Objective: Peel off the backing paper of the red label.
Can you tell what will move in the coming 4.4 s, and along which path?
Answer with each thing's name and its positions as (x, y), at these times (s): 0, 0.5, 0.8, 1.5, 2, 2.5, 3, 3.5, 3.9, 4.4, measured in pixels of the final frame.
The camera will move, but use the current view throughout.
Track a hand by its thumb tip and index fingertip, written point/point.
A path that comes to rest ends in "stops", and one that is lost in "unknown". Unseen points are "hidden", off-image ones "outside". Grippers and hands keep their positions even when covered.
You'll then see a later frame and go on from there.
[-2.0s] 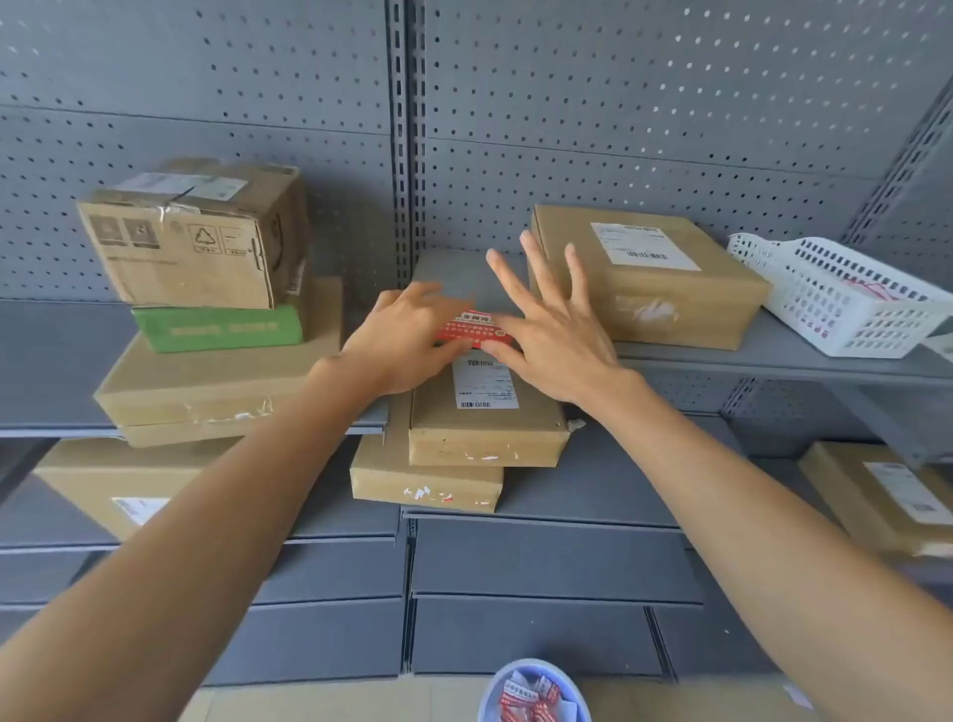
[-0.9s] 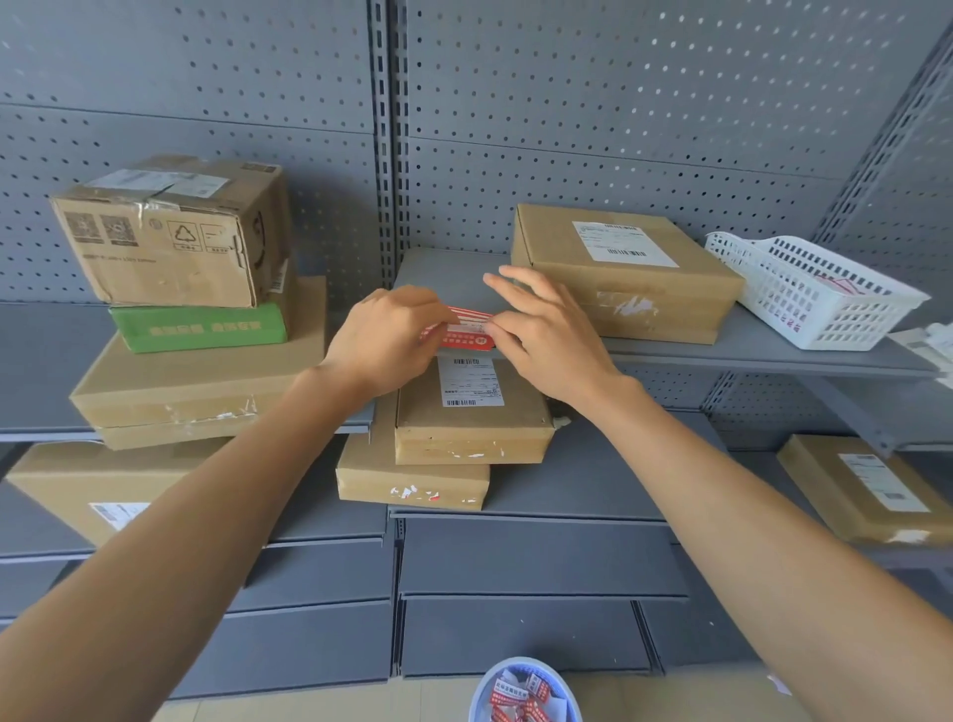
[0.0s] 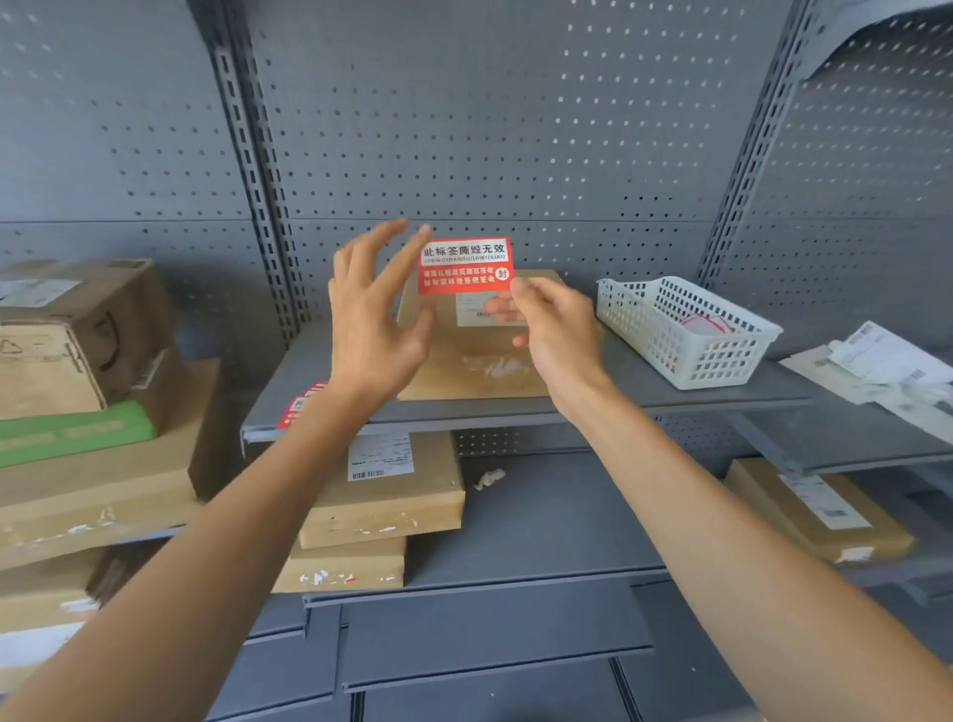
red and white label: (466, 265) (521, 241) (525, 238) (518, 227) (514, 230) (510, 234) (477, 222) (445, 223) (462, 223) (514, 237)
white backing paper with red edge: hidden hidden hidden hidden hidden (515, 238) (523, 232) (534, 233) (581, 223) (668, 212)
left hand: (430, 296)/(424, 232) (491, 239)/(495, 263) (496, 238)/(499, 259) (539, 247)/(537, 242) (518, 232)/(529, 251) (504, 232)/(507, 256) (435, 228)/(449, 244) (387, 229)/(407, 241) (406, 217)/(424, 229) (465, 225)/(478, 237)
right hand: (521, 281)/(499, 291) (575, 263)/(555, 272) (577, 264)/(562, 269) (549, 249)/(531, 261) (536, 240)/(522, 251) (530, 250)/(518, 258) (565, 254)/(552, 259) (588, 250)/(576, 251) (633, 249)/(622, 247) (719, 251)/(704, 245)

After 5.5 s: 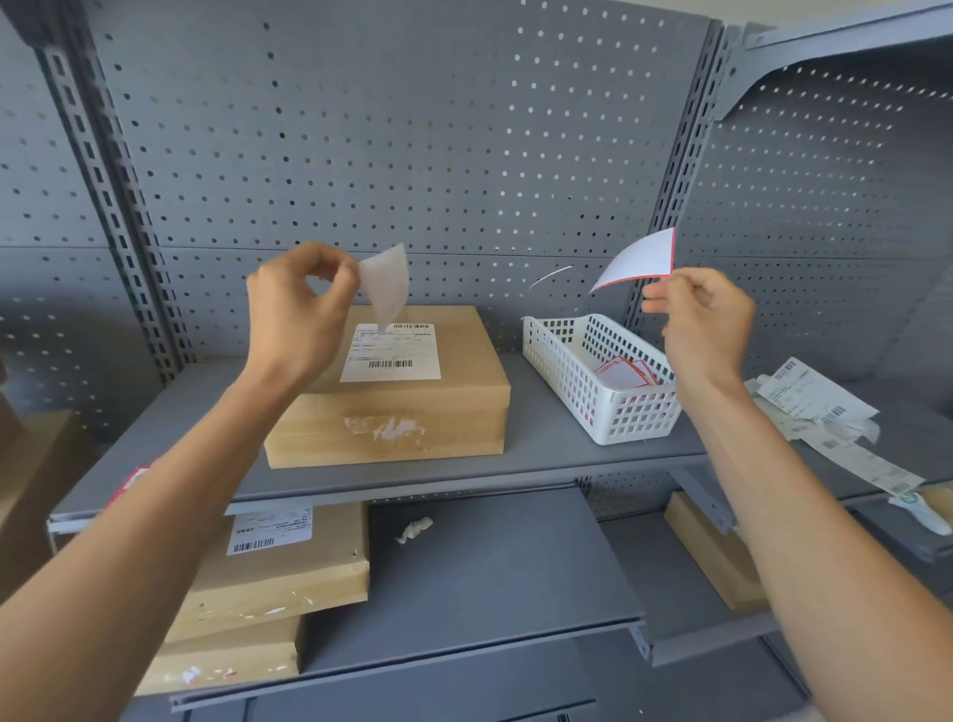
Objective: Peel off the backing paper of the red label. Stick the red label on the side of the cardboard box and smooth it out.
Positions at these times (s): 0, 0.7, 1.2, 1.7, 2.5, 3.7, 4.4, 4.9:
red and white label: (384, 284) (463, 298) (439, 302) (365, 293) (289, 277) (371, 334) (383, 380) (373, 437)
white backing paper with red edge: (639, 259) (635, 361) (621, 375) stops
left hand: (346, 260)/(355, 274) (427, 276)/(435, 289) (405, 279)/(413, 290) (335, 280)/(343, 294) (184, 278)/(186, 267) (307, 333)/(313, 343) (321, 379)/(326, 393) (319, 447)/(321, 453)
right hand: (675, 292)/(662, 280) (682, 364)/(682, 389) (654, 339)/(645, 339) (416, 277)/(410, 299) (356, 284)/(344, 305) (426, 331)/(416, 347) (437, 380)/(427, 396) (424, 436)/(415, 450)

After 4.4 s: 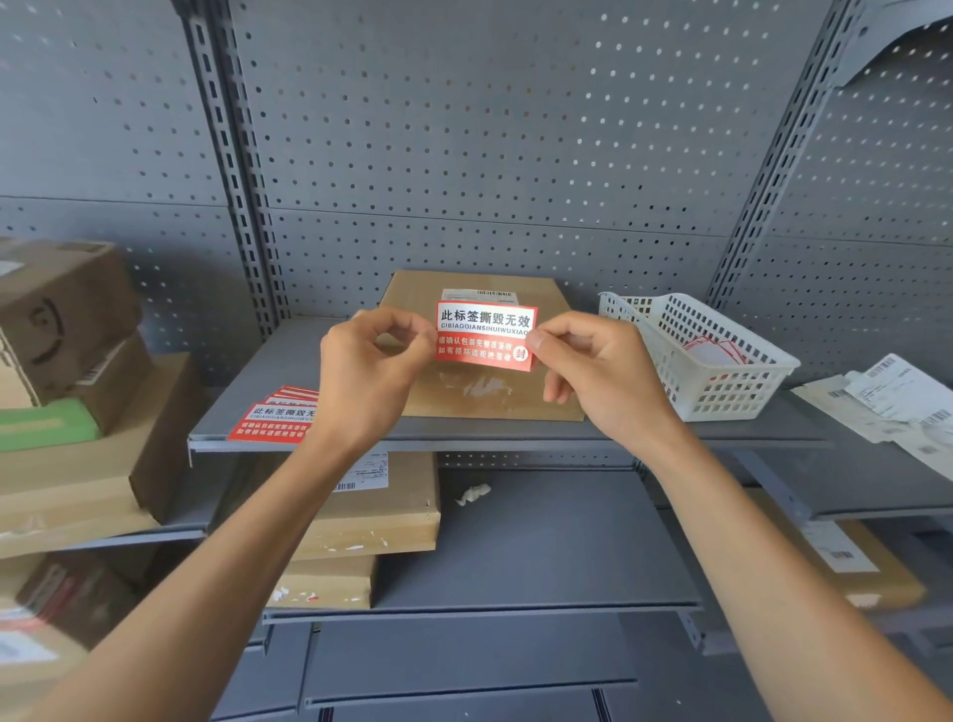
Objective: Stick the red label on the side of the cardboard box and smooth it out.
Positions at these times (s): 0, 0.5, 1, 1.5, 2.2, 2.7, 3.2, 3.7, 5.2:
red and white label: (485, 335) (469, 390) (477, 394) (481, 392) (480, 387) (480, 385) (480, 383) (480, 385) (482, 297)
brown cardboard box with shipping label: (479, 344) (479, 344) (479, 344) (479, 344) (479, 344) (479, 344) (479, 344) (479, 333) (477, 291)
left hand: (428, 330)/(433, 343) (419, 395)/(422, 399) (430, 396)/(434, 405) (442, 399)/(444, 404) (442, 391)/(447, 376) (460, 374)/(432, 334) (459, 371)/(435, 332) (466, 371)/(441, 332) (473, 298)/(425, 224)
right hand: (537, 338)/(526, 353) (515, 393)/(506, 406) (517, 397)/(514, 408) (519, 392)/(512, 404) (516, 383)/(512, 405) (519, 380)/(515, 408) (552, 370)/(565, 382) (482, 364)/(529, 333) (488, 298)/(537, 239)

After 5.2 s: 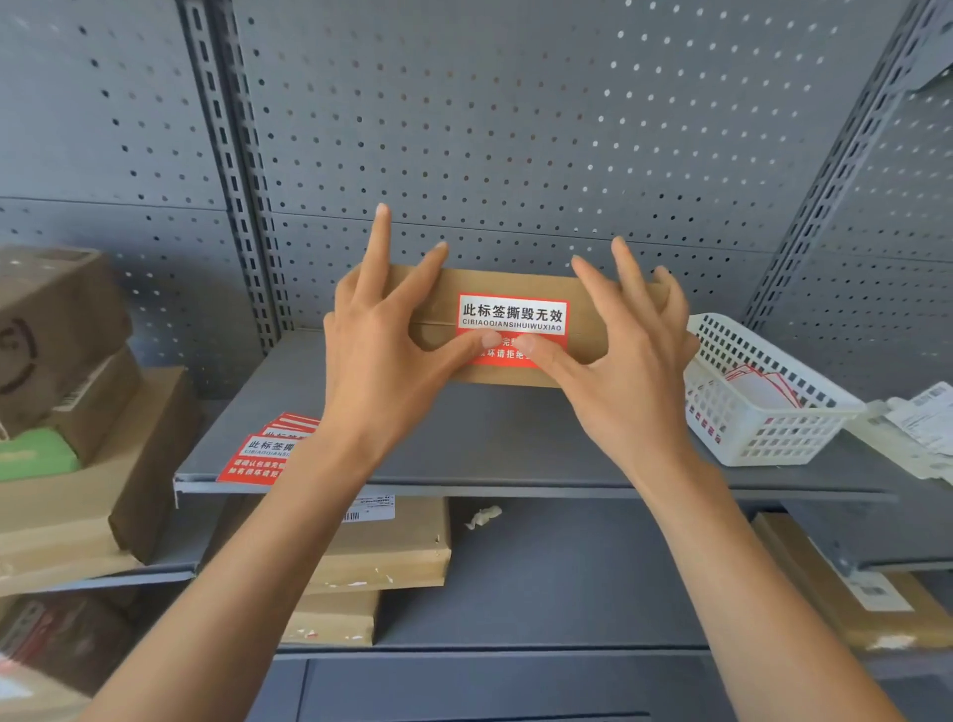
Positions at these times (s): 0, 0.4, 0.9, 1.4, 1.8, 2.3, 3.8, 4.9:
red and white label: (511, 330) (510, 327) (515, 333) (510, 337) (511, 341) (508, 342) (508, 355) (511, 360)
brown cardboard box with shipping label: (506, 326) (510, 322) (513, 327) (509, 333) (510, 335) (506, 338) (506, 347) (508, 351)
left hand: (503, 335)/(447, 244) (476, 321)/(456, 248) (509, 357)/(465, 256) (465, 363)/(455, 253) (498, 370)/(456, 260) (467, 352)/(454, 256) (480, 302)/(461, 270) (456, 351)/(470, 293)
right hand: (519, 334)/(574, 262) (543, 331)/(567, 259) (516, 351)/(574, 254) (549, 363)/(566, 261) (501, 358)/(564, 257) (539, 363)/(563, 266) (515, 310)/(574, 254) (553, 350)/(567, 289)

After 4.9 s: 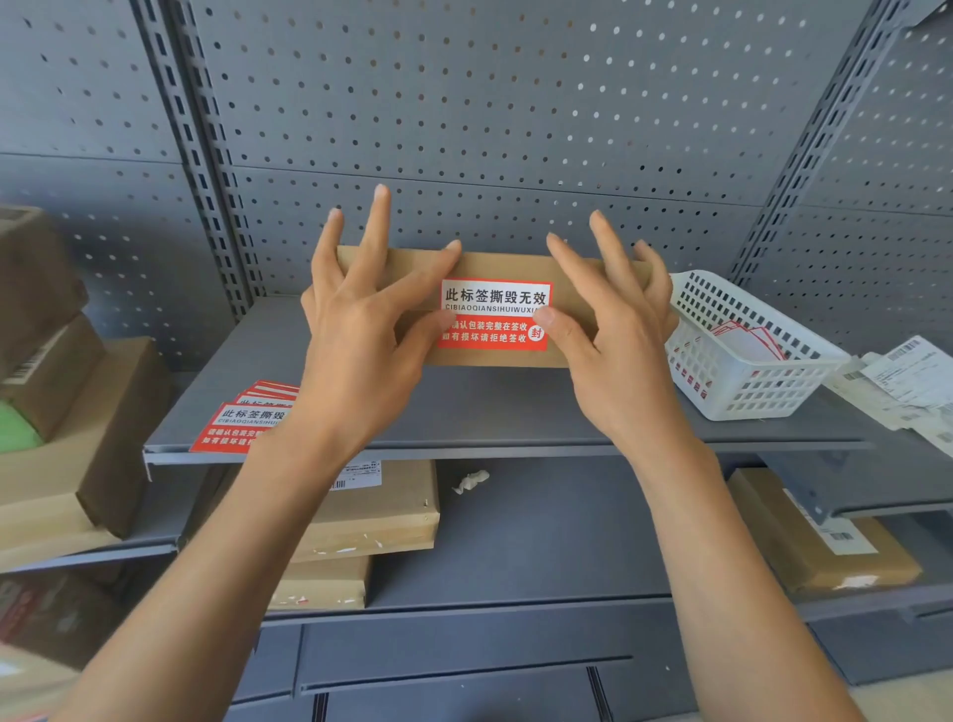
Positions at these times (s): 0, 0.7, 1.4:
red and white label: (496, 316) (481, 335) (466, 382)
brown cardboard box with shipping label: (493, 307) (481, 313) (466, 328)
left hand: (438, 308)/(451, 245) (441, 361)/(443, 271) (403, 394)/(422, 333)
right hand: (540, 304)/(553, 240) (510, 364)/(541, 260) (580, 403)/(526, 320)

